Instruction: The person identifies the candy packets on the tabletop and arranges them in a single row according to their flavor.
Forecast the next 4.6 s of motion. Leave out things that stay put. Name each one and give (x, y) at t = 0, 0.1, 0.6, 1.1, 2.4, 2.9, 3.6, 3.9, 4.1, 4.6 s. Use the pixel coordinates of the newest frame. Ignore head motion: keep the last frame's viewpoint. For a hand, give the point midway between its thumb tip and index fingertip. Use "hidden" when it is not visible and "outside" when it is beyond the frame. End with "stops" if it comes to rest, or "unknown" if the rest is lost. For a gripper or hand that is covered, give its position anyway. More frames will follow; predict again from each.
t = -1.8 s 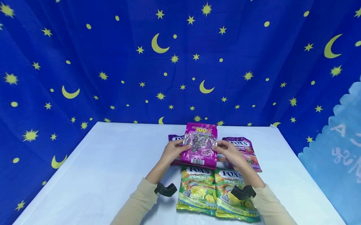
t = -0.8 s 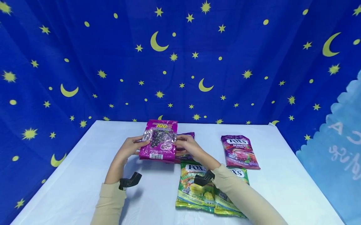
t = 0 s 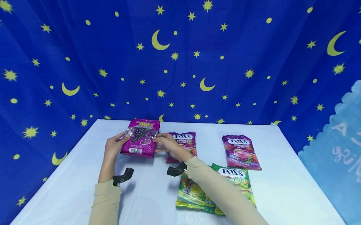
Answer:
left hand: (124, 134) (123, 134) (119, 137) (118, 138) (140, 131) (149, 133) (168, 148) (174, 162) (176, 166) (182, 174)
right hand: (153, 138) (151, 138) (147, 140) (147, 139) (157, 144) (160, 144) (170, 144) (181, 149) (189, 154) (205, 167)

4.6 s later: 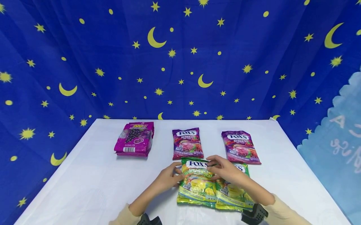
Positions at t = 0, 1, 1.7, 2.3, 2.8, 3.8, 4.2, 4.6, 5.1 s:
green Fox's Spring Tea packet: (197, 182) (198, 183) (197, 183) (193, 165) (191, 155) (193, 154) (192, 154) (178, 148) (167, 143)
left hand: (182, 171) (183, 173) (182, 173) (179, 153) (177, 142) (176, 144) (176, 144) (164, 139) (154, 134)
right hand: (205, 164) (212, 174) (208, 173) (207, 157) (206, 147) (206, 146) (205, 146) (191, 142) (177, 140)

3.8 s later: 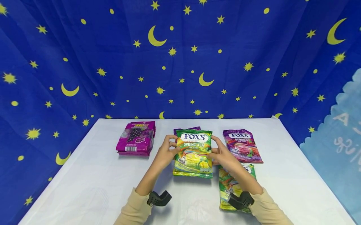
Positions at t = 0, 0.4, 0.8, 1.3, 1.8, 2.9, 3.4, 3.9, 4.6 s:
green Fox's Spring Tea packet: (193, 153) (193, 153) (179, 148) (169, 143) (167, 142) stops
left hand: (177, 143) (177, 143) (165, 138) (155, 134) (152, 136) (155, 136) (157, 139) (160, 140) (174, 147)
right hand: (208, 145) (207, 145) (192, 141) (178, 139) (173, 139) (178, 142) (177, 141) (178, 141) (182, 145)

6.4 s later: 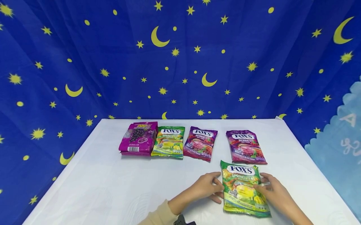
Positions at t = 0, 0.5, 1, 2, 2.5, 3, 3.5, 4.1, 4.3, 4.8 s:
green Fox's Spring Tea packet: (244, 188) (240, 190) (232, 193) (212, 170) (203, 158) (203, 156) (202, 158) (183, 142) (181, 140) (178, 139)
left hand: (222, 182) (223, 181) (219, 178) (197, 154) (188, 144) (188, 143) (187, 144) (171, 134) (168, 132) (165, 132)
right hand: (255, 178) (252, 183) (246, 186) (227, 160) (217, 149) (217, 148) (215, 150) (193, 138) (191, 135) (187, 133)

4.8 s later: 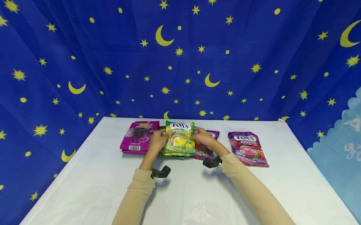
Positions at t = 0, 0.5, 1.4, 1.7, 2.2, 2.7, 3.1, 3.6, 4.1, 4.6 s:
green Fox's Spring Tea packet: (180, 139) (187, 142) (201, 145) (200, 145) (201, 144) (203, 145) (203, 145) (203, 141) stops
purple Fox's Berries packet: (206, 145) (206, 145) (206, 145) (206, 145) (206, 145) (206, 145) (206, 145) (206, 145) (230, 149) (229, 148)
left hand: (166, 132) (173, 134) (184, 136) (183, 136) (184, 136) (184, 137) (184, 136) (206, 136) (214, 144) (215, 147)
right hand: (189, 134) (195, 136) (206, 139) (206, 140) (208, 143) (208, 144) (209, 140) (226, 139) (240, 142) (241, 145)

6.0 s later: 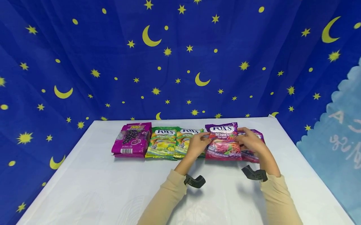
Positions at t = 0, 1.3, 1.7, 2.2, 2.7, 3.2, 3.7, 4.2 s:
purple Fox's Berries packet: (223, 141) (205, 153) (204, 153) (204, 154) (205, 154) (205, 153) (211, 152) (219, 146)
left hand: (210, 137) (189, 142) (189, 142) (189, 142) (190, 143) (191, 144) (197, 142) (205, 141)
right hand: (235, 134) (218, 146) (218, 146) (218, 146) (218, 146) (218, 147) (223, 146) (230, 141)

